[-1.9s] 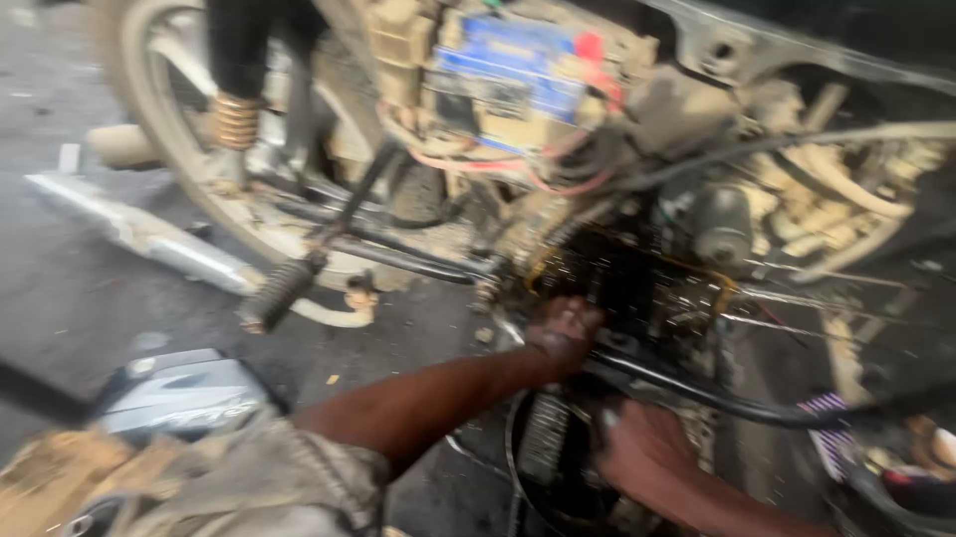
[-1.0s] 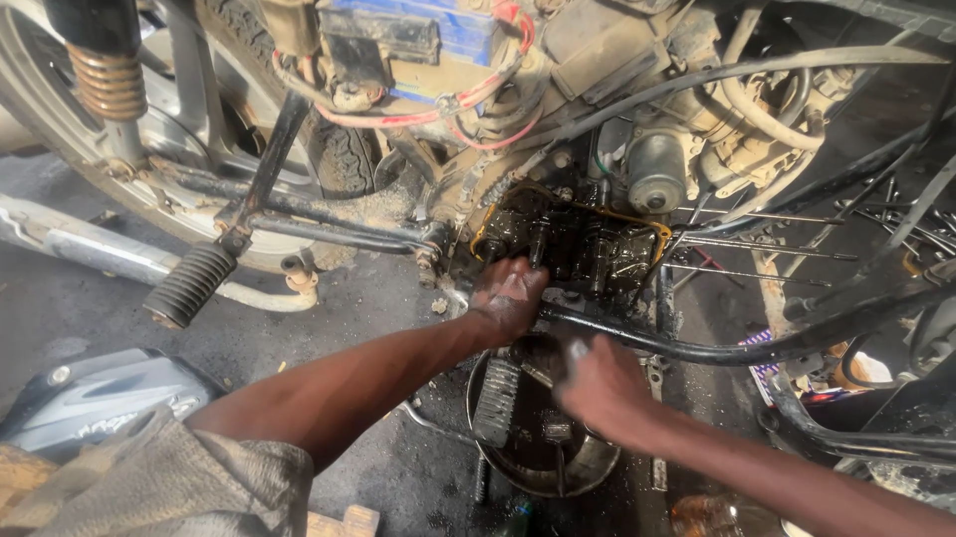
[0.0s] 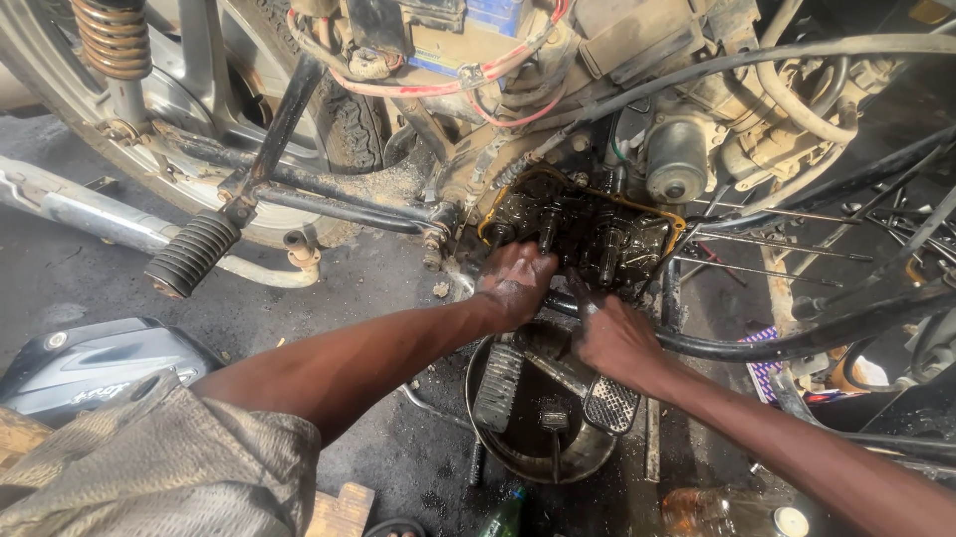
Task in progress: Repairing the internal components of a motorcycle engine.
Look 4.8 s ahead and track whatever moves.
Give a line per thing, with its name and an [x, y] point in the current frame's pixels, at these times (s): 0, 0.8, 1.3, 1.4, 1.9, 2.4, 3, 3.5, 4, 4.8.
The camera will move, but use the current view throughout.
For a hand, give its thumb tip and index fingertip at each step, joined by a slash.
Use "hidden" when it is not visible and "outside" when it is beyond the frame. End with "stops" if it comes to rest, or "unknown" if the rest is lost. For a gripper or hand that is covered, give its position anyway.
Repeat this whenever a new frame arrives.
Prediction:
left hand: [532, 287]/[548, 267] [528, 300]/[548, 270] [527, 293]/[543, 276] [527, 291]/[541, 279] [526, 296]/[541, 278] [531, 310]/[527, 301] [543, 320]/[531, 299] [526, 304]/[535, 289] [538, 296]/[542, 288] [538, 312]/[549, 285]
right hand: [595, 348]/[602, 342] [576, 337]/[576, 332] [571, 320]/[573, 316] [577, 320]/[580, 326] [584, 323]/[587, 322] [590, 326]/[600, 333] [598, 341]/[590, 300] [604, 326]/[601, 299] [597, 325]/[610, 334] [610, 323]/[622, 337]

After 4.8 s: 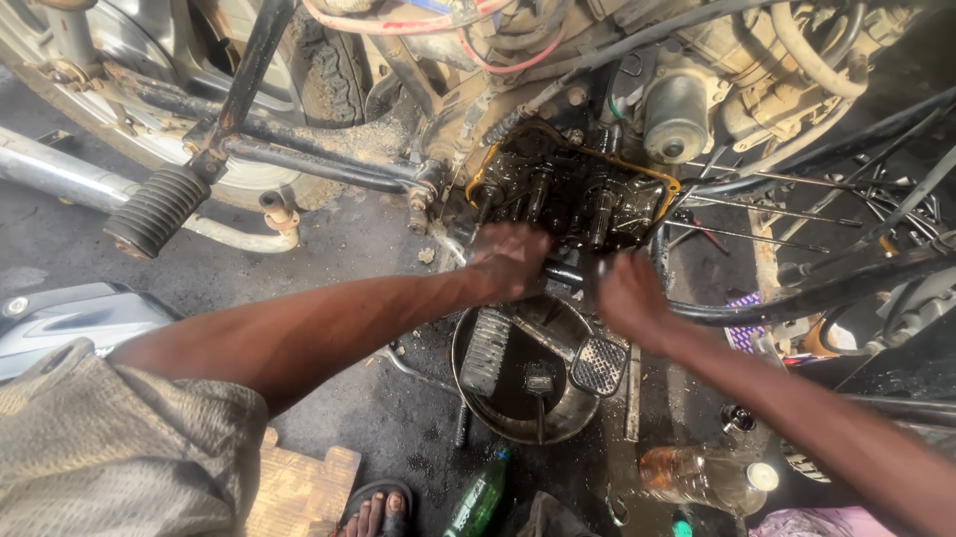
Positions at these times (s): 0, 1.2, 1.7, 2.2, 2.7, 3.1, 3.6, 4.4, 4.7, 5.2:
left hand: [529, 275]/[540, 247] [544, 293]/[543, 265] [555, 283]/[584, 241] [567, 310]/[592, 256] [588, 327]/[592, 251] [593, 329]/[590, 250] [580, 310]/[600, 252] [602, 326]/[622, 247] [622, 326]/[609, 241] [597, 289]/[588, 263]
right hand: [602, 286]/[614, 301] [616, 288]/[613, 292] [676, 316]/[692, 328] [661, 324]/[678, 320] [668, 321]/[680, 321] [658, 315]/[681, 318] [664, 315]/[681, 329] [665, 322]/[678, 325] [673, 332]/[660, 255] [672, 337]/[688, 329]

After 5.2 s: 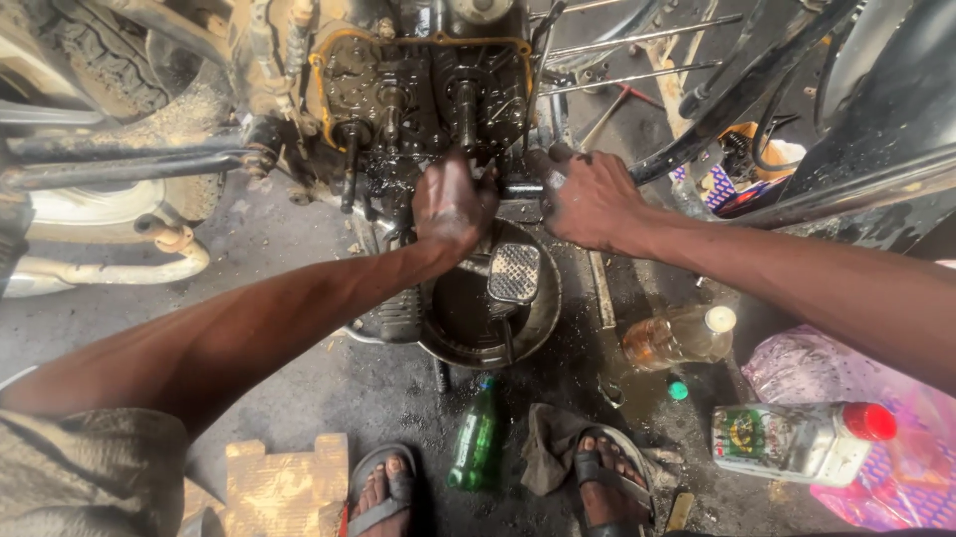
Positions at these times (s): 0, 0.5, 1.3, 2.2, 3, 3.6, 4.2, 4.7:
left hand: [480, 198]/[464, 174] [474, 185]/[477, 169] [466, 200]/[471, 197] [502, 212]/[499, 204] [520, 233]/[467, 171] [523, 229]/[463, 152] [516, 228]/[465, 152] [519, 235]/[484, 161]
right hand: [568, 217]/[585, 202] [563, 212]/[541, 143] [562, 216]/[527, 154] [541, 211]/[524, 158] [554, 217]/[530, 154] [560, 220]/[540, 163] [559, 216]/[528, 152] [556, 216]/[530, 158]

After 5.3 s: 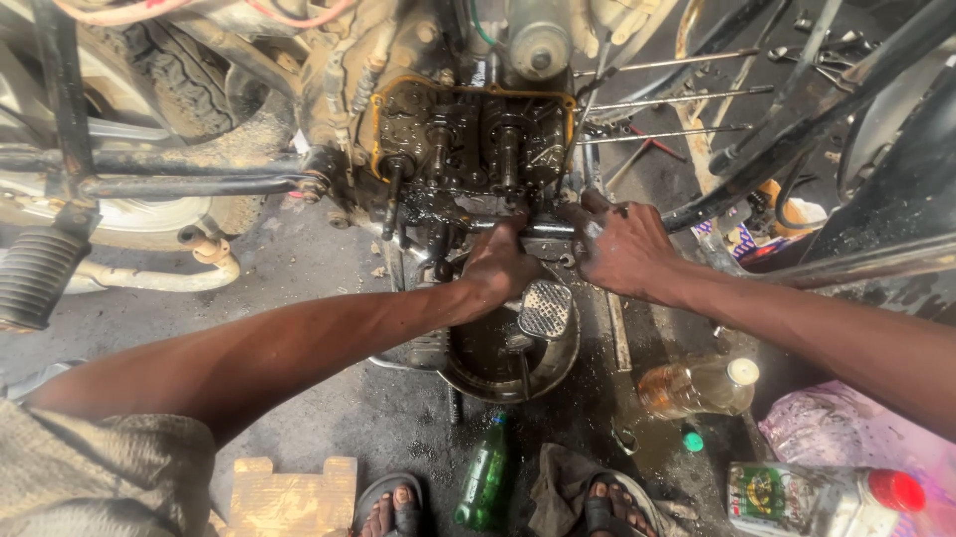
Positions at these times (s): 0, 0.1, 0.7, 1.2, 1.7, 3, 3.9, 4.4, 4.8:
left hand: [545, 269]/[525, 215] [521, 248]/[535, 223] [495, 197]/[508, 138] [503, 107]/[525, 87] [512, 107]/[527, 77] [397, 212]/[413, 169] [313, 209]/[342, 212] [319, 201]/[351, 206] [334, 198]/[354, 191]
right hand: [584, 258]/[563, 202] [589, 260]/[566, 201] [583, 256]/[569, 186] [591, 255]/[579, 196] [604, 133]/[617, 69] [655, 192]/[649, 182] [569, 127]/[582, 128] [637, 155]/[630, 129] [576, 144]/[579, 146]

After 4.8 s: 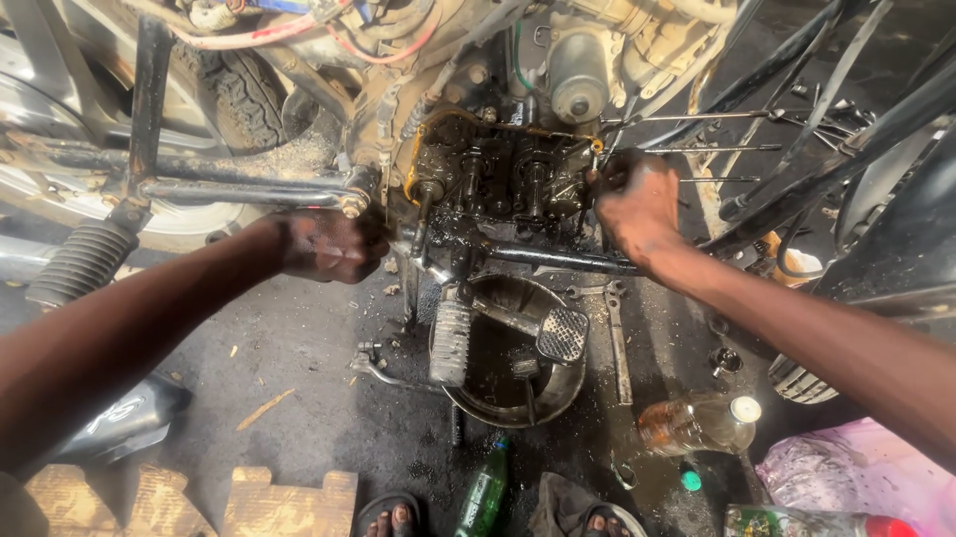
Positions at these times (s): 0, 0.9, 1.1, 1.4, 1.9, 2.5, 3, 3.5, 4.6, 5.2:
left hand: [363, 222]/[383, 218] [372, 221]/[393, 226] [373, 224]/[392, 231] [369, 221]/[388, 225] [370, 224]/[389, 231] [366, 224]/[391, 231] [402, 252]/[397, 242] [400, 198]/[414, 176] [391, 195]/[393, 192] [403, 193]/[402, 190]
right hand: [598, 193]/[601, 194] [599, 193]/[605, 202] [598, 202]/[616, 192] [598, 200]/[613, 172] [647, 233]/[643, 214] [645, 215]/[620, 195] [625, 206]/[613, 189] [619, 215]/[623, 199] [626, 218]/[600, 187] [613, 217]/[607, 182]

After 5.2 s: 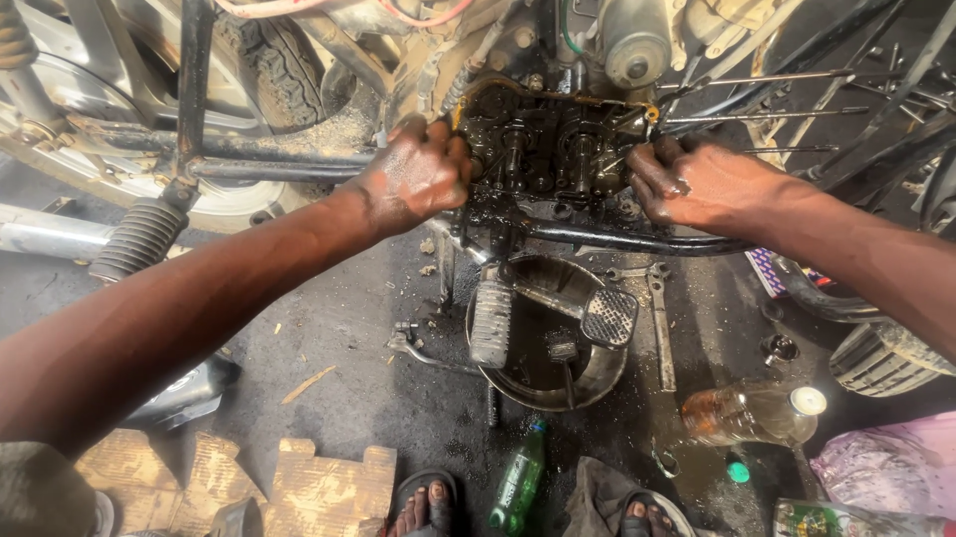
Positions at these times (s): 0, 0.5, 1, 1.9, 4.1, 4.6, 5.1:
oily black crankcase half with yellow gasket: [550, 146] [546, 146] [545, 146] [552, 151] [509, 184] stops
left hand: [429, 170]/[428, 167] [421, 171]/[417, 175] [448, 169]/[452, 163] [473, 184]/[465, 177] [333, 293]/[322, 283] [357, 261]/[380, 274] [367, 271]/[383, 278]
right hand: [652, 191]/[646, 153] [647, 193]/[653, 172] [663, 190]/[634, 166] [612, 199]/[602, 175] [596, 167]/[547, 129] [574, 151]/[556, 131] [548, 180]/[557, 161]

